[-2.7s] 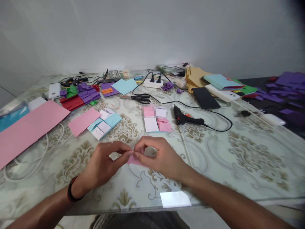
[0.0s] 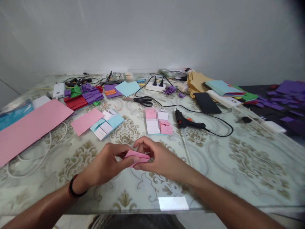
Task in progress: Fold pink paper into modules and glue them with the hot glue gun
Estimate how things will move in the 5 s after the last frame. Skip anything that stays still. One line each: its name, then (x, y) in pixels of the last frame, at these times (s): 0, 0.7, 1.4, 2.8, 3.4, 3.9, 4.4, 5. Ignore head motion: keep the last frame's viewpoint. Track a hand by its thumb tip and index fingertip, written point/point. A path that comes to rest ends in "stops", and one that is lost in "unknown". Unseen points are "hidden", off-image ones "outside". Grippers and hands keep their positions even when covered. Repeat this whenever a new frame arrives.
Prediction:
small folded pink paper: (137, 157) (134, 157) (135, 158) (132, 151) (133, 149) (134, 151) (134, 154) (131, 148)
left hand: (138, 158)/(137, 165) (134, 154)/(132, 160) (133, 154)/(134, 161) unknown
right hand: (133, 168)/(134, 151) (135, 153)/(141, 159) (137, 151)/(140, 156) (137, 147)/(139, 149) (134, 152)/(142, 157) (139, 147)/(143, 150) (142, 146)/(145, 151) (139, 145)/(141, 147)

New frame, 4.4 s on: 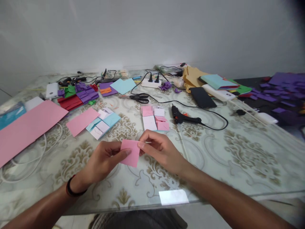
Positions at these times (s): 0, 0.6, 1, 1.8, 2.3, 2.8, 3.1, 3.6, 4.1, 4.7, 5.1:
small folded pink paper: (130, 153) (127, 147) (129, 151) (133, 165) (131, 155) (133, 160) (132, 166) (140, 155) (129, 146) (130, 157) (134, 155)
left hand: (131, 151)/(126, 164) (129, 146)/(119, 159) (128, 146)/(127, 154) (131, 155)/(130, 164) (127, 146)/(123, 154) (131, 149)/(131, 152) (130, 157)/(129, 157) (126, 148)/(124, 148) (129, 148)/(127, 144) (131, 150)/(130, 157) (130, 150)/(126, 159)
right hand: (137, 144)/(141, 149) (135, 143)/(137, 145) (136, 144)/(138, 148) (137, 155)/(138, 156) (135, 147)/(136, 147) (132, 149)/(133, 152) (134, 156)/(134, 157) (141, 148)/(143, 149) (136, 143)/(140, 146) (131, 149)/(137, 155) (132, 143)/(137, 148)

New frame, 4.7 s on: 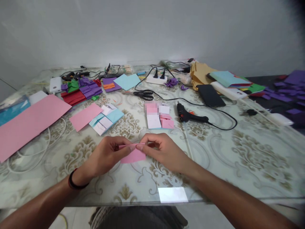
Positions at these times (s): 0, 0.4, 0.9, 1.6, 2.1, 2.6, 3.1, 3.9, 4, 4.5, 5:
small folded pink paper: (133, 153) (138, 151) (136, 140) (132, 142) (134, 140) (136, 141) (134, 138) (137, 143) (138, 143) (137, 137) (138, 137)
left hand: (135, 146)/(133, 154) (133, 146)/(129, 156) (128, 133)/(135, 133) (125, 135)/(128, 130) (129, 145)/(132, 133) (129, 147)/(133, 142) (127, 146)/(126, 147) (130, 150)/(128, 152) (129, 149)/(126, 151) (127, 144)/(125, 140) (122, 144)/(121, 140)
right hand: (135, 145)/(141, 152) (136, 140)/(141, 144) (144, 137)/(141, 136) (139, 153)/(130, 140) (142, 145)/(135, 139) (143, 155)/(135, 142) (142, 143)/(138, 143) (140, 147)/(142, 150) (140, 146)/(141, 149) (143, 141)/(145, 141) (143, 141)/(144, 141)

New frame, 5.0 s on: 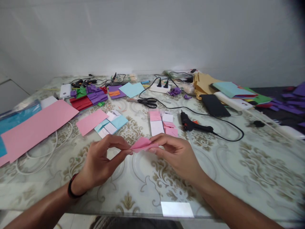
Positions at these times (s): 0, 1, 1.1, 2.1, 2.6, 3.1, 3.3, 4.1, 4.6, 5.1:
small folded pink paper: (143, 144) (135, 162) (135, 162) (134, 162) (134, 149) (139, 147) (141, 149) (144, 144) (146, 149) (138, 149)
left hand: (127, 151)/(126, 147) (134, 163)/(140, 164) (134, 163)/(140, 165) (137, 167)/(135, 164) (135, 151)/(134, 140) (137, 149)/(135, 154) (138, 153)/(136, 163) (132, 145)/(133, 154) (133, 151)/(132, 156) (134, 152)/(131, 161)
right hand: (148, 149)/(149, 149) (146, 160)/(146, 161) (145, 161)/(145, 163) (146, 164)/(146, 168) (143, 150)/(145, 157) (142, 150)/(147, 158) (140, 152)/(143, 159) (144, 147)/(145, 153) (143, 150)/(147, 156) (139, 151)/(144, 160)

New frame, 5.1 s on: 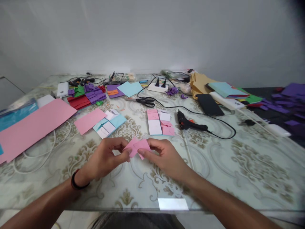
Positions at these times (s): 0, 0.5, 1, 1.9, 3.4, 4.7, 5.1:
small folded pink paper: (137, 147) (138, 153) (137, 158) (128, 151) (139, 150) (138, 150) (141, 145)
left hand: (133, 149)/(130, 158) (137, 158)/(129, 165) (137, 162)/(128, 170) (131, 154)/(127, 162) (138, 155)/(138, 159) (136, 156)/(135, 163) (137, 151)/(130, 135)
right hand: (137, 149)/(142, 157) (140, 160)/(142, 162) (145, 165)/(146, 166) (154, 154)/(155, 154) (139, 154)/(143, 159) (140, 157)/(144, 157) (140, 151)/(148, 155)

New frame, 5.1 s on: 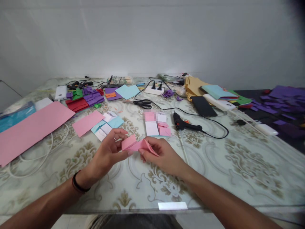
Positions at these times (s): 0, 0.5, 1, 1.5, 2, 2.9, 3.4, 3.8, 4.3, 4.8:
small folded pink paper: (138, 146) (140, 148) (141, 151) (142, 147) (139, 149) (145, 150) (141, 161) (141, 159) (141, 153) (136, 148)
left hand: (134, 152)/(127, 136) (133, 154)/(127, 130) (135, 159)/(132, 133) (139, 160)/(139, 160) (137, 157)/(137, 156) (132, 154)/(129, 136) (136, 166)/(129, 129) (134, 165)/(132, 132) (133, 160)/(130, 132) (130, 147)/(129, 143)
right hand: (137, 151)/(144, 155) (140, 157)/(142, 157) (138, 159)/(144, 161) (140, 152)/(144, 158) (137, 156)/(138, 160) (139, 157)/(143, 157) (137, 171)/(140, 167) (138, 167)/(141, 166) (142, 164)/(146, 164) (143, 157)/(135, 145)

